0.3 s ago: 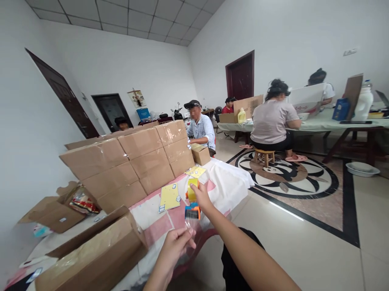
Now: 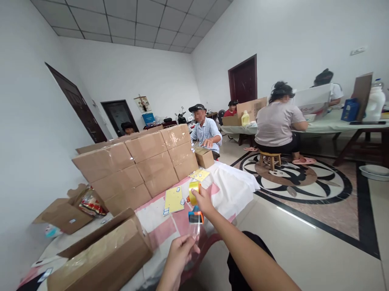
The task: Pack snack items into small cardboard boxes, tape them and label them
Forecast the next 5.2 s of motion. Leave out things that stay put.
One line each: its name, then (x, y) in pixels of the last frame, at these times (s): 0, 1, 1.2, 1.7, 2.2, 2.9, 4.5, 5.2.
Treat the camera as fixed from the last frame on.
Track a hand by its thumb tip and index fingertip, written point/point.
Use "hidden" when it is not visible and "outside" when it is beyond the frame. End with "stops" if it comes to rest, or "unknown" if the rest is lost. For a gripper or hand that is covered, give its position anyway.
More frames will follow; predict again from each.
tape dispenser with yellow roll: (194, 203) (196, 205) (196, 208) (193, 207) (197, 205) (196, 205) (193, 209) (192, 211)
strip of clear tape: (194, 233) (195, 238) (195, 239) (192, 236) (194, 232) (195, 235) (190, 236) (190, 240)

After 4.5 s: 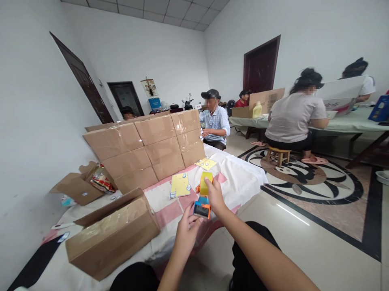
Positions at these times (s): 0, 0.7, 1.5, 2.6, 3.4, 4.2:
tape dispenser with yellow roll: (204, 195) (203, 196) (202, 198) (202, 186) stops
strip of clear tape: (198, 220) (198, 223) (197, 224) (186, 217) (163, 210) (151, 211)
left hand: (202, 217)/(194, 202) (200, 219)/(194, 203) (199, 221)/(190, 204) (187, 211)/(185, 212) (161, 208)/(163, 209) (147, 213)/(142, 203)

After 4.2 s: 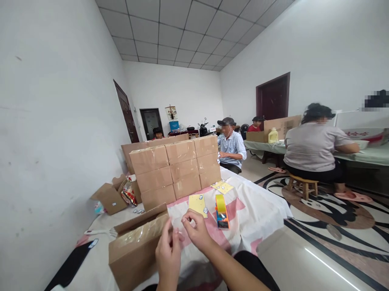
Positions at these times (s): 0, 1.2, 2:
small cardboard box: (139, 249) (144, 249) (148, 247)
strip of clear tape: (179, 227) (149, 222) (151, 227)
left hand: (176, 228)/(169, 218) (145, 235)/(149, 230) (151, 230)/(149, 230)
right hand: (183, 218)/(185, 226) (147, 223)/(152, 225) (158, 220)/(159, 223)

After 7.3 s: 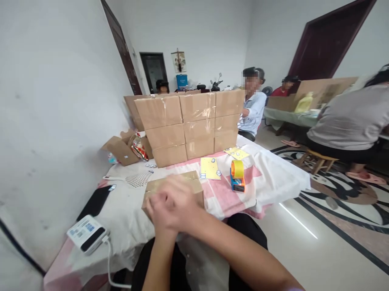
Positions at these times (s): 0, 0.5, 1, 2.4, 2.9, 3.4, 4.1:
small blue-bordered white label: (218, 173) hidden hidden (211, 194) (213, 197) stops
left hand: (180, 195)/(180, 185) (175, 193)/(174, 186) (176, 195)/(174, 188) (208, 197)/(208, 200) (212, 198)/(213, 203) stops
right hand: (152, 193)/(158, 198) (209, 177)/(206, 172) (219, 175)/(216, 171) (218, 201)/(216, 195) (221, 200)/(218, 195) (220, 205)/(219, 197) (224, 195)/(221, 196)

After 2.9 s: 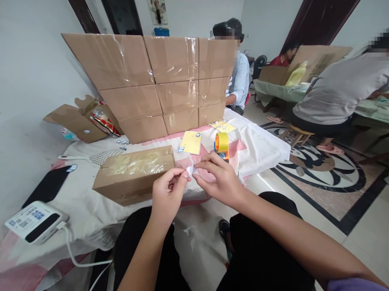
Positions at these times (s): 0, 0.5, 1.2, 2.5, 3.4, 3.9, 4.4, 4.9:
small blue-bordered white label: (189, 171) (191, 172) (190, 172) (193, 173) (192, 174) (185, 171) (179, 168) (162, 170)
small label backing paper: hidden hidden hidden hidden (196, 170) (194, 169) (194, 146) hidden
left hand: (186, 173)/(188, 178) (187, 173)/(189, 177) (188, 172)/(189, 177) (187, 175)/(187, 174) (187, 175)/(188, 176) (182, 172)/(183, 173) (174, 169)/(176, 170) (158, 170)/(159, 172)
right hand: (196, 175)/(194, 169) (194, 180)/(194, 171) (201, 168)/(197, 170) (196, 174)/(201, 178) (197, 172)/(196, 177) (197, 171)/(199, 175) (196, 146)/(197, 150) unknown

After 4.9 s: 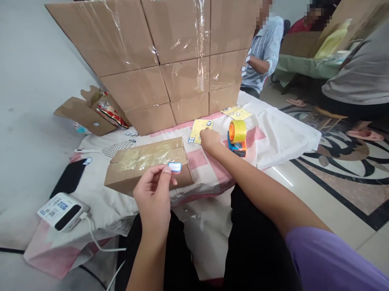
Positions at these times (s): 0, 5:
small blue-bordered white label: (174, 167) (182, 173)

